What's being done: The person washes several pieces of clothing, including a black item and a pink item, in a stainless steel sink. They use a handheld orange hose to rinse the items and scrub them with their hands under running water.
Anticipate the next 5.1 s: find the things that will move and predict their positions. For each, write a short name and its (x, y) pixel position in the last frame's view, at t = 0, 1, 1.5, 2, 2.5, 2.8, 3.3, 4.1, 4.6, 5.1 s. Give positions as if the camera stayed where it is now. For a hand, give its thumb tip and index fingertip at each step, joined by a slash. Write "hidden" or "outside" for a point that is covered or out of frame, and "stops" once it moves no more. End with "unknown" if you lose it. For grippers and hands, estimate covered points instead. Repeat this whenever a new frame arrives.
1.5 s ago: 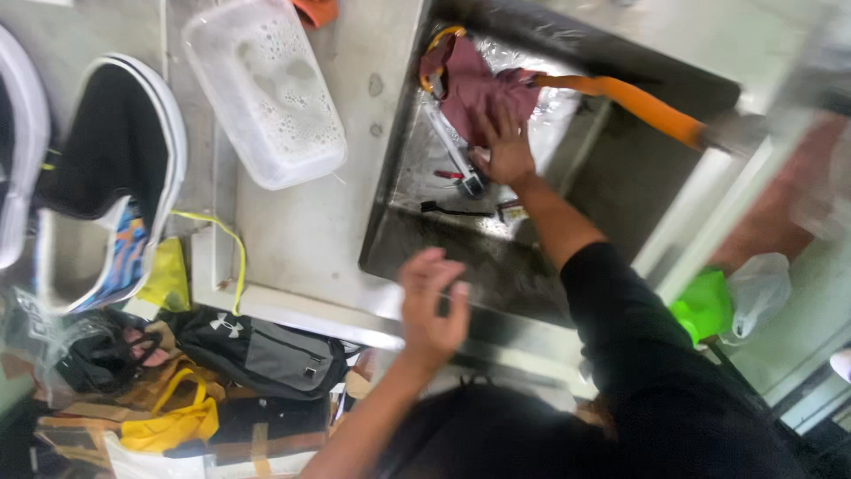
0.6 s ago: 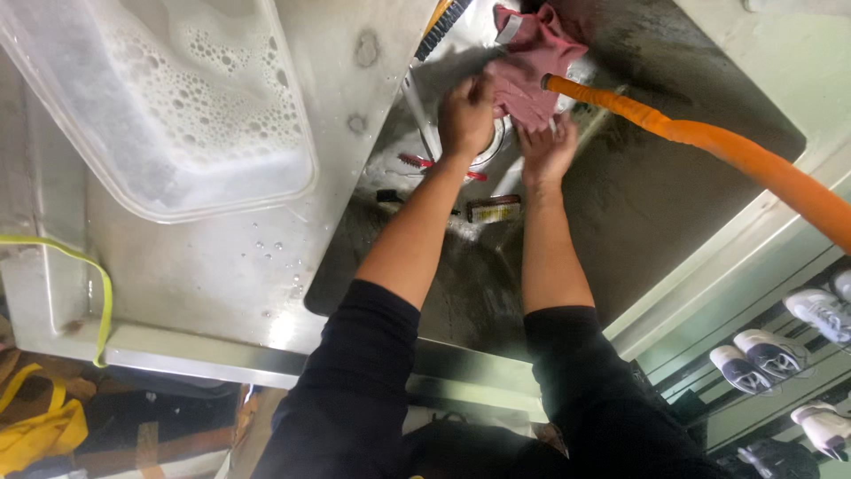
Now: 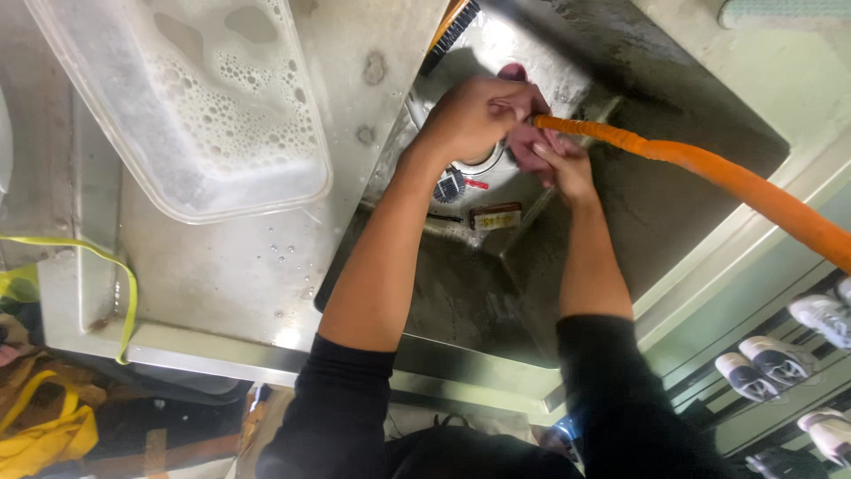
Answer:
pink cloth: (529, 130) (538, 88) (507, 86) (503, 100) (490, 131) (504, 126) (511, 116) (525, 118) (520, 112) (518, 95)
left hand: (518, 105)/(540, 116) (484, 49)/(488, 48) (520, 118)/(502, 114) (526, 178)/(492, 146) (471, 154)/(453, 140) (521, 111)/(498, 111) (503, 156)/(485, 162) (503, 165)/(487, 134) (546, 90)/(544, 87) (537, 97)/(520, 101)
right hand: (536, 143)/(554, 147) (612, 137)/(600, 138) (509, 142)/(513, 146) (508, 86)/(513, 97) (547, 106)/(554, 105) (605, 138)/(574, 121) (527, 101)/(514, 97) (602, 66)/(583, 80) (552, 125)/(535, 148) (559, 81)/(537, 86)

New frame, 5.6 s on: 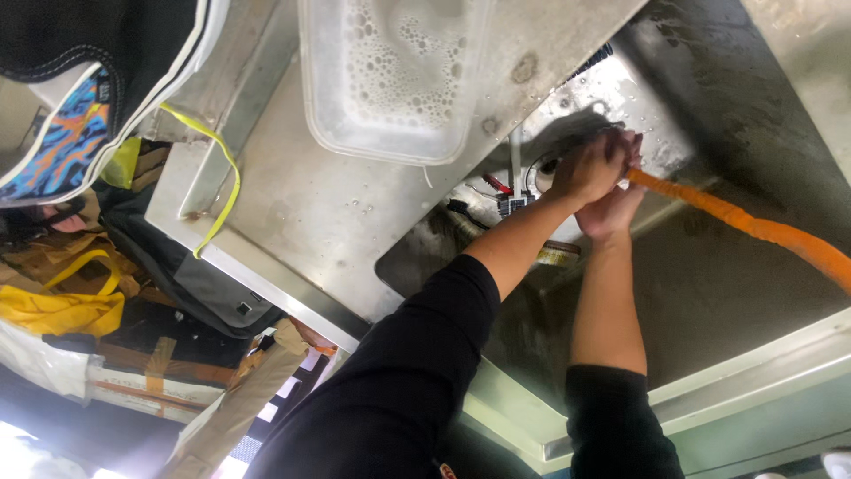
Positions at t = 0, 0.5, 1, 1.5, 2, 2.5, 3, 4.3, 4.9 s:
pink cloth: (617, 157) (617, 137) (628, 145) (609, 160) (650, 389) (578, 288) (546, 262) (630, 125) (623, 130)
left hand: (633, 148)/(625, 148) (611, 192)/(625, 158) (559, 164)/(562, 157) (549, 176)/(550, 180) (686, 288)/(720, 328) (656, 244)/(640, 238) (563, 222)/(554, 223) (628, 74)/(618, 74) (612, 153)/(600, 152)
right hand: (616, 170)/(604, 173) (602, 145)/(602, 147) (612, 136)/(602, 144) (598, 158)/(586, 169) (685, 425)/(625, 383) (551, 295)/(536, 292) (523, 270)/(529, 272) (646, 152)/(633, 138) (660, 190)/(658, 186)

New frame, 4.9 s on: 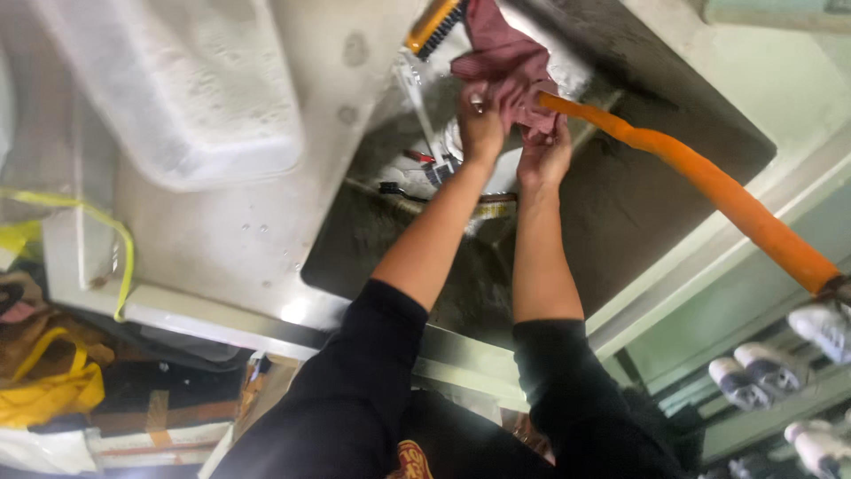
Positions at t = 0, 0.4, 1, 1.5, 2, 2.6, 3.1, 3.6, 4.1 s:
pink cloth: (509, 69) (498, 62) (507, 142) (526, 114) (488, 96) (505, 96) (499, 79) (509, 76) (533, 73)
left hand: (505, 95)/(495, 97) (525, 112)/(521, 112) (462, 232)/(469, 241) (514, 163)/(513, 159) (455, 77)/(467, 81) (512, 165)/(517, 158) (498, 96)/(502, 92) (484, 143)/(488, 131) (479, 124)/(477, 123)
right hand: (560, 119)/(558, 116) (530, 120)/(527, 127) (559, 66)/(553, 81) (522, 116)/(575, 95) (506, 101)/(506, 99) (509, 85)/(506, 87) (513, 81)/(505, 91) (488, 94)/(502, 103) (515, 79)/(513, 80)

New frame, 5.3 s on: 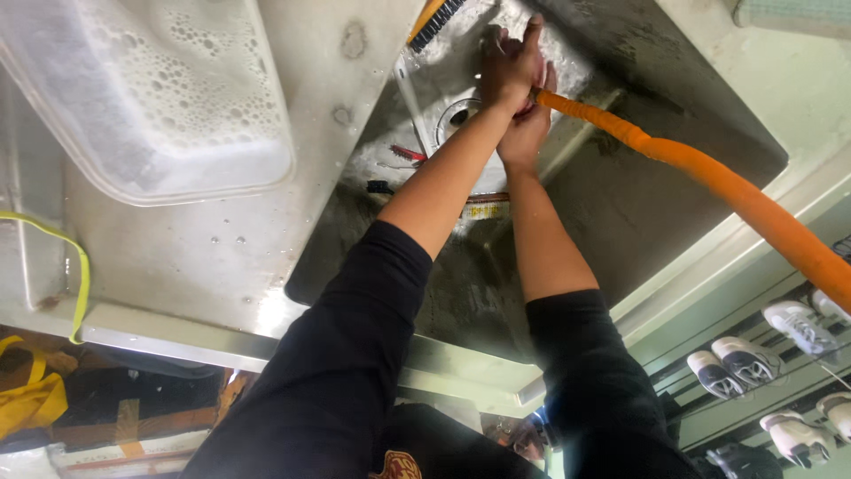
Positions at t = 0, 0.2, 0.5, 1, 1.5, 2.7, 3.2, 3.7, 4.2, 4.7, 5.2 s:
pink cloth: (529, 80) (526, 65) (505, 58) (495, 97) (500, 93) (495, 73) (485, 64) (499, 114) (460, 166) (480, 105) (497, 53)
left hand: (535, 20)/(502, 34) (506, 38)/(506, 30) (488, 78)/(490, 79) (447, 54)/(456, 63) (464, 33)/(473, 45) (489, 101)/(486, 98) (502, 103)/(502, 108) (490, 197)/(489, 205) (483, 222)/(477, 222) (495, 49)/(506, 66) (506, 85)/(507, 32)
right hand: (488, 103)/(497, 103) (503, 90)/(514, 85) (501, 75)/(500, 73) (523, 116)/(526, 110) (543, 111)/(545, 110) (554, 127)/(566, 114) (528, 135)/(515, 135) (496, 80)/(507, 90) (519, 97)/(510, 78) (475, 127)/(486, 130) (485, 102)/(483, 103)

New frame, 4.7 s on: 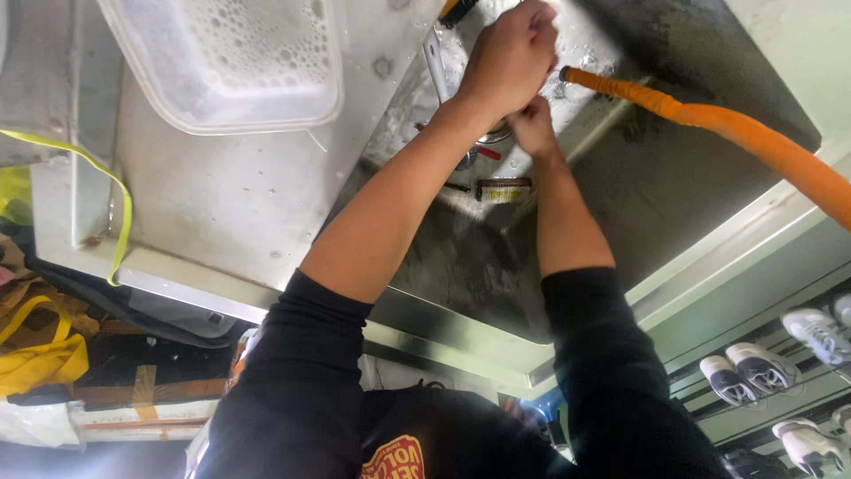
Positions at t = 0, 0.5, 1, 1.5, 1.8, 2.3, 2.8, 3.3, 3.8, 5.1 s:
pink cloth: (516, 90) (535, 41) (541, 55) (559, 50) (536, 139) outside (509, 345) (488, 326) (466, 305) (450, 321)
left hand: (541, 31)/(550, 48) (542, 73)/(548, 20) (529, 135)/(538, 109) (502, 112)/(502, 110) (511, 144)/(511, 144) (665, 397)/(744, 476) (592, 288)/(572, 252) (550, 256)/(534, 240) (503, 240)/(488, 223) (492, 290)/(476, 271)
right hand: (506, 116)/(517, 119) (519, 90)/(517, 91) (536, 56)/(522, 58) (561, 49)/(545, 69) (538, 104)/(536, 134) outside (503, 378)/(509, 382) (470, 339)/(471, 326) (454, 378)/(457, 356) (434, 366)/(451, 339)

